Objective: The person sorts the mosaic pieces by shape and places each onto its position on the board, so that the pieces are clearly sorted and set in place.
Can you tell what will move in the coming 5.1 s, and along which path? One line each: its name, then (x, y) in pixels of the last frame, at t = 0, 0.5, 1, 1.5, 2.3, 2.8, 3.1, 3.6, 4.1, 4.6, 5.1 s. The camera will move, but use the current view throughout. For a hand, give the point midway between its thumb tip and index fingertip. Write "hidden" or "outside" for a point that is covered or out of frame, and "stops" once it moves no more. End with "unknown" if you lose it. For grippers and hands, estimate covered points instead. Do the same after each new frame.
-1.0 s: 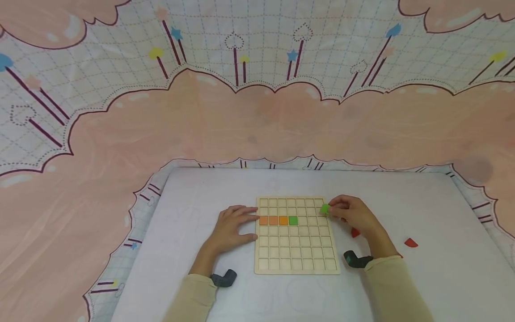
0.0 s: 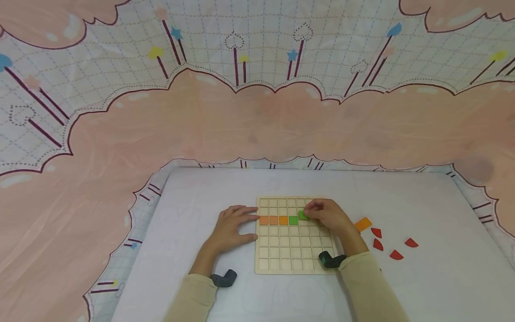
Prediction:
right hand: (298, 211) (299, 213) (299, 216) (299, 217) (299, 220) (300, 220) (302, 218) (327, 210) (349, 214) (357, 221) (359, 224)

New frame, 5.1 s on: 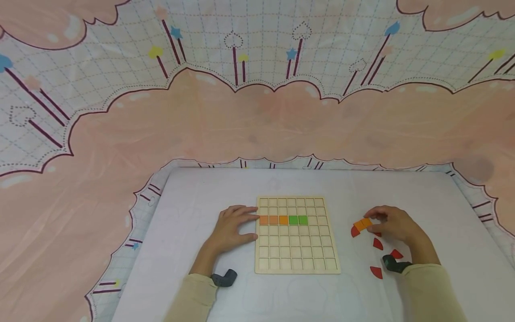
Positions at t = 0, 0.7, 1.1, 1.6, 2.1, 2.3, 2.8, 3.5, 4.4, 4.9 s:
orange square tile: (366, 222) (366, 220) (364, 219) (359, 216) (342, 213) (332, 215) (316, 217) (314, 218) stops
right hand: (359, 223) (359, 224) (358, 222) (352, 218) (336, 216) (326, 216) (310, 218) stops

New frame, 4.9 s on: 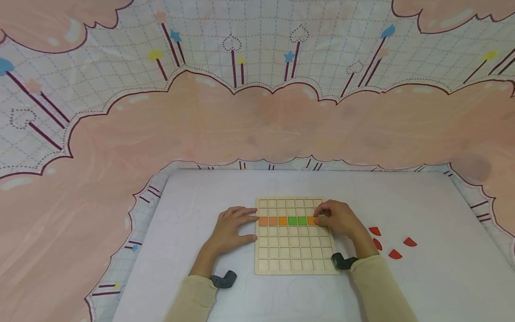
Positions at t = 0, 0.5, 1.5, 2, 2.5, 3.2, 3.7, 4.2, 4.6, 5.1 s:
orange square tile: (355, 226) (355, 226) (355, 226) (355, 226) (353, 225) (352, 223) (340, 219) (324, 217) (322, 220) (321, 221)
right hand: (310, 218) (310, 219) (338, 219) (348, 223) (349, 225) (349, 223) (337, 219) (322, 216) (319, 217) (318, 216)

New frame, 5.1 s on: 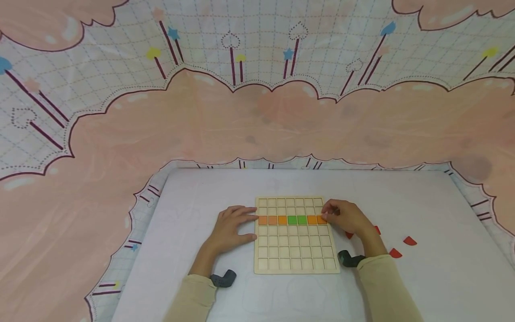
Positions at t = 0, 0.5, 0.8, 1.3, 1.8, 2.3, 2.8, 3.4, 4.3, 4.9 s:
red quarter-circle tile: (348, 235) (348, 235) (348, 235) (348, 235) (348, 235) (348, 235) (349, 233) (348, 231) (321, 220) (283, 221)
right hand: (317, 216) (316, 219) (317, 219) (318, 220) (321, 218) (339, 226) (342, 233) (342, 233) (315, 219) (280, 219)

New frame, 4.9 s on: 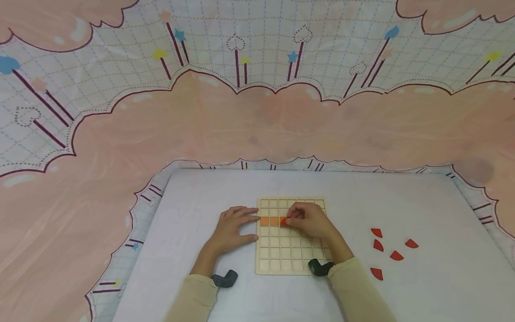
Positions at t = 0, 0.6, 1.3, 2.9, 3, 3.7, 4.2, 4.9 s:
red quarter-circle tile: (285, 222) (265, 226) (264, 230) stops
right hand: (282, 220) (263, 224) (262, 227) (262, 230) (262, 230) (264, 230) (277, 228) (329, 227)

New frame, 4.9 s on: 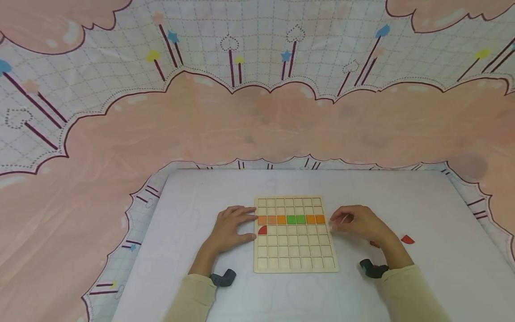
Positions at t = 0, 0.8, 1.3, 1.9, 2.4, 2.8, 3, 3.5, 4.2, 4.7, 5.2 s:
red quarter-circle tile: (373, 269) (374, 268) (364, 249) (361, 247) (360, 240) (345, 231) (328, 229) (302, 226) (275, 226) (272, 228) (272, 229)
right hand: (326, 225) (361, 257) (358, 245) (355, 248) (355, 241) (339, 233) (324, 230) (298, 227) (270, 228) stops

